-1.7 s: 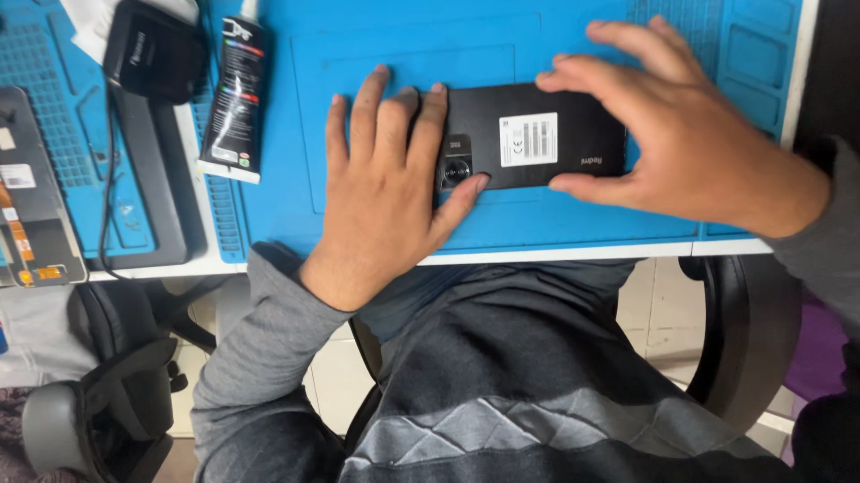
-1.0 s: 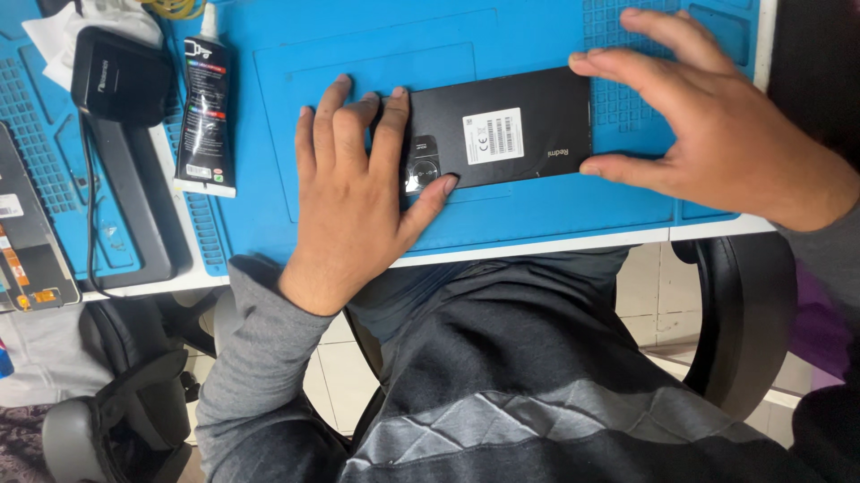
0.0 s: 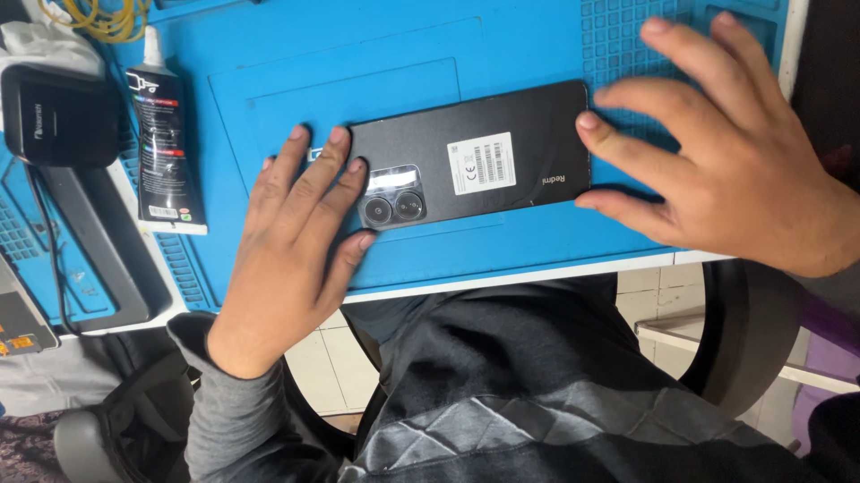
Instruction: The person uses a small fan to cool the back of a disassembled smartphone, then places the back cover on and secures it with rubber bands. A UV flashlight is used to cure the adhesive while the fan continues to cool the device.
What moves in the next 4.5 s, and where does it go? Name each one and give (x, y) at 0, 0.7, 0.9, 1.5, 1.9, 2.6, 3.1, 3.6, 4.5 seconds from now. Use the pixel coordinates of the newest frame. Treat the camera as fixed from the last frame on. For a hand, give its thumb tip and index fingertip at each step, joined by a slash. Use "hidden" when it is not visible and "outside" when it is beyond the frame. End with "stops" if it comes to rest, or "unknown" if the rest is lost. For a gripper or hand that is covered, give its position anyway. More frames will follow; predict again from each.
black Redmi smartphone: (465, 157) (479, 165) (479, 165) (479, 165) (479, 165) (479, 165) (479, 165) (479, 165) (484, 188)
left hand: (372, 237)/(359, 166) (378, 236)/(356, 177) (364, 238)/(337, 186) (374, 255)/(364, 224) (374, 258)/(366, 228) (368, 261)/(362, 231) (297, 225)/(290, 233) (292, 223)/(279, 235) (343, 231)/(326, 198)
right hand: (590, 211)/(597, 130) (589, 221)/(591, 207) (592, 229)/(585, 207) (567, 254)/(528, 226) (584, 247)/(546, 228) (606, 239)/(579, 218) (571, 269)/(530, 223) (623, 199)/(650, 161) (582, 211)/(599, 113)

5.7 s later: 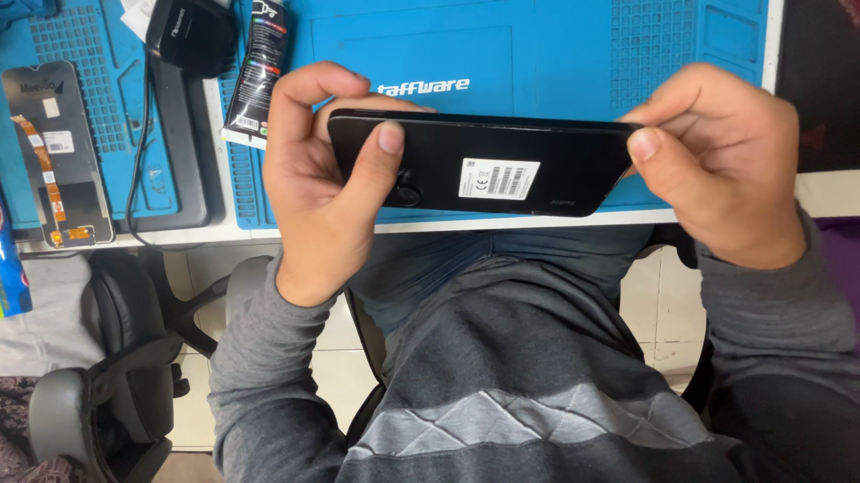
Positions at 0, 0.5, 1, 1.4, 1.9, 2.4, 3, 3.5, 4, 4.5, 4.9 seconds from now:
black Redmi smartphone: (484, 161) (502, 133) (504, 121) (497, 108) (485, 100) (470, 87) (542, 112) (546, 121) (559, 119) stops
left hand: (399, 128)/(358, 88) (455, 99)/(426, 60) (461, 93)/(428, 44) (458, 72)/(424, 24) (440, 60)/(402, 5) (393, 39)/(364, 4) (470, 155)/(480, 107) (463, 179)/(465, 132) (478, 181)/(479, 135) stops
right hand: (638, 134)/(634, 132) (553, 120)/(583, 130) (556, 112)/(542, 94) (545, 94)/(540, 76) (570, 92)/(564, 72) (585, 153)/(569, 26) (738, 53)/(689, 59) (672, 151)/(714, 34) (613, 157)/(682, 32) (754, 88)/(743, 69) (695, 115)/(697, 67)

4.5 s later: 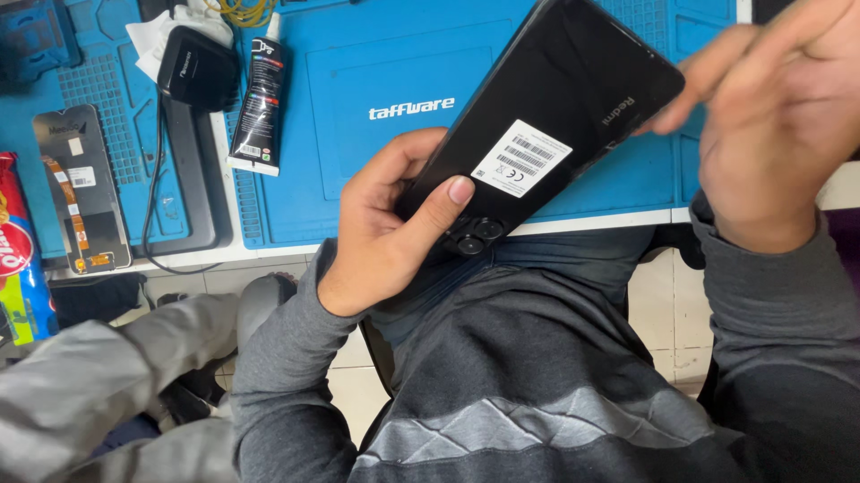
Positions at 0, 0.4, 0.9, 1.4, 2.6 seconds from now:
black Redmi smartphone: (537, 123) (537, 126) (537, 182) (492, 109) (507, 142)
left hand: (462, 190)/(462, 143) (464, 184)/(466, 140) (487, 210)/(499, 174) (393, 120)/(402, 70) (460, 165)/(459, 112)
right hand: (720, 80)/(711, 63) (666, 108)/(665, 63) (633, 118)/(609, 77) (645, 84)/(629, 64) (511, 165)/(541, 83)

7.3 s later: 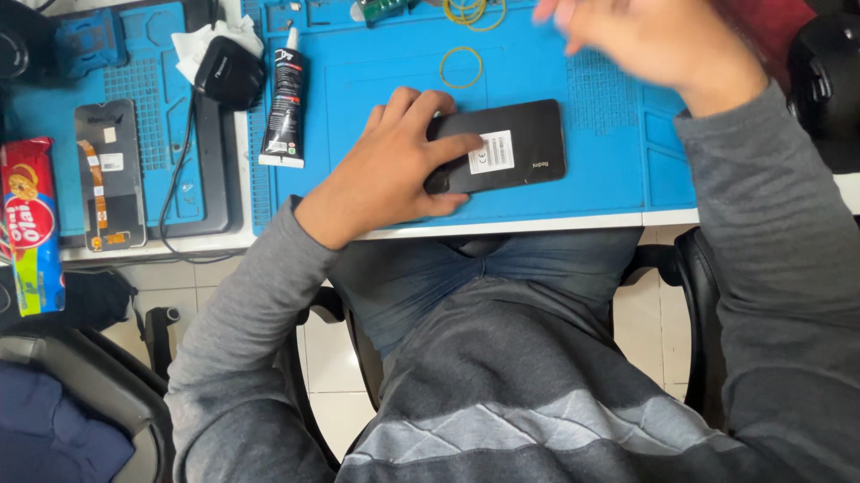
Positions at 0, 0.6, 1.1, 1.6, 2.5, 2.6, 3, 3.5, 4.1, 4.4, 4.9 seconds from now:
black Redmi smartphone: (481, 148) (521, 123) (506, 112) (521, 133) (385, 99) (372, 109) (470, 224) (471, 103) (469, 104) (489, 136) (495, 168)
yellow rubber band: hidden (573, 71) (533, 170) (593, 140) (476, 160) (484, 140) (470, 190) (474, 104) (473, 98) (502, 119) (483, 167)
left hand: (453, 205)/(474, 148) (460, 217)/(485, 141) (440, 185)/(495, 115) (467, 200)/(487, 147) (390, 180)/(382, 70) (364, 162)/(389, 63) (399, 259)/(434, 212) (431, 169)/(416, 100) (444, 171)/(414, 69) (456, 192)/(445, 108) (466, 206)/(447, 137)
right hand: (560, 29)/(549, 11) (743, 6)/(597, 43) (717, 27)/(530, 49) (753, 31)/outside (673, 237)/(594, 240) (804, 189)/(639, 226) (748, 31)/(533, 122) (487, 178)/(488, 157) (512, 147)/(546, 61) (517, 107)/(507, 32) (537, 120)/(514, 91)

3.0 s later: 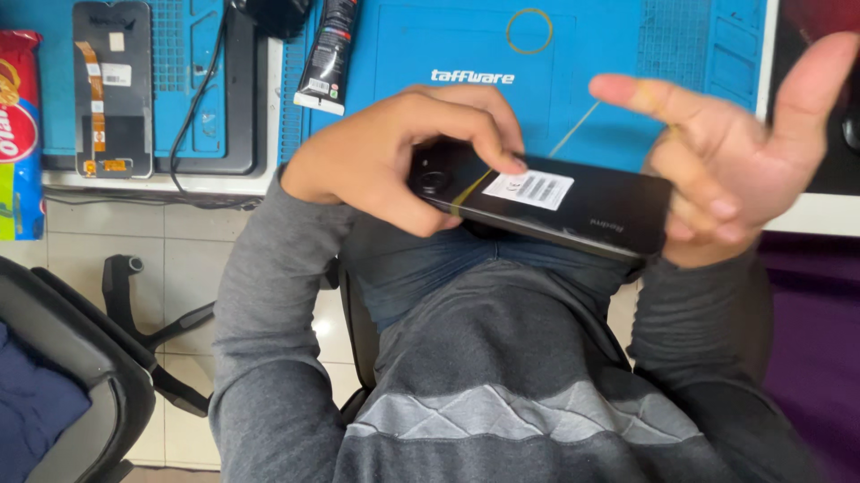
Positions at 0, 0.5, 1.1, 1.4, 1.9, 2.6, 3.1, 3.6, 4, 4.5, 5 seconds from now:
black Redmi smartphone: (537, 196) (559, 64) (549, 67) (572, 104) (578, 139) (615, 224) (622, 151) (621, 95) (479, 26) (430, 39) (478, 76)
yellow rubber band: (517, 164) (552, 68) (559, 59) (586, 89) (563, 136) (587, 207) (584, 153) (573, 116) (472, 39) (450, 8) (482, 91)
yellow rubber band: (529, 31) (529, 31) (529, 31) (529, 31) (529, 31) (529, 31) (529, 31) (529, 31) (531, 23) (532, 14) (584, 26)
left hand: (447, 224)/(502, 177) (489, 133)/(504, 48) (495, 138)/(506, 12) (508, 162)/(544, 61) (521, 178)/(547, 93) (517, 238)/(541, 161) (525, 216)/(536, 93) (547, 194)/(540, 61) (475, 89)/outside (402, 7)/outside (461, 82)/(507, 1)
right hand: (855, 39)/(608, 100) (549, 152)/(552, 129) (592, 120)/(650, 32) (608, 77)/outside (616, 97)/(600, 61) (601, 142)/(600, 127) (612, 152)/(607, 70) (527, 134)/outside (651, 76)/(692, 22) (549, 30)/(560, 23) (601, 22)/(589, 35)

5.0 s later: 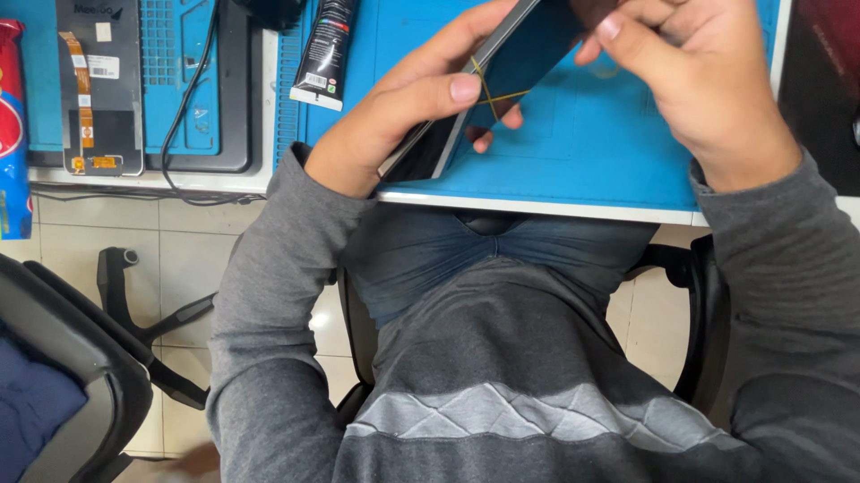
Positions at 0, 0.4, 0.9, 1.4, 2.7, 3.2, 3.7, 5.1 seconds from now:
black Redmi smartphone: (484, 83) (507, 107) (514, 71) (541, 101) (523, 138) (522, 140) (521, 156) (525, 142)
yellow rubber band: (488, 98) (490, 144) (491, 101) (487, 137) (534, 176) (531, 163) stops
yellow rubber band: (591, 34) (614, 89) (555, 94) (572, 147) (621, 112) (587, 144) (591, 155) (594, 139)
left hand: (467, 90)/(512, 7) (471, 131)/(543, 50) (529, 134)/outside (515, 205)/outside (506, 200)/(575, 107) (507, 202)/(575, 86) (527, 207)/(569, 90) (519, 194)/(564, 68)
right hand: (607, 28)/(594, 40) (639, 57)/outside (640, 227)/(624, 163) (748, 199)/(670, 182) (657, 71)/outside (591, 212)/(608, 93) (594, 220)/(617, 94) (611, 211)/(630, 65)

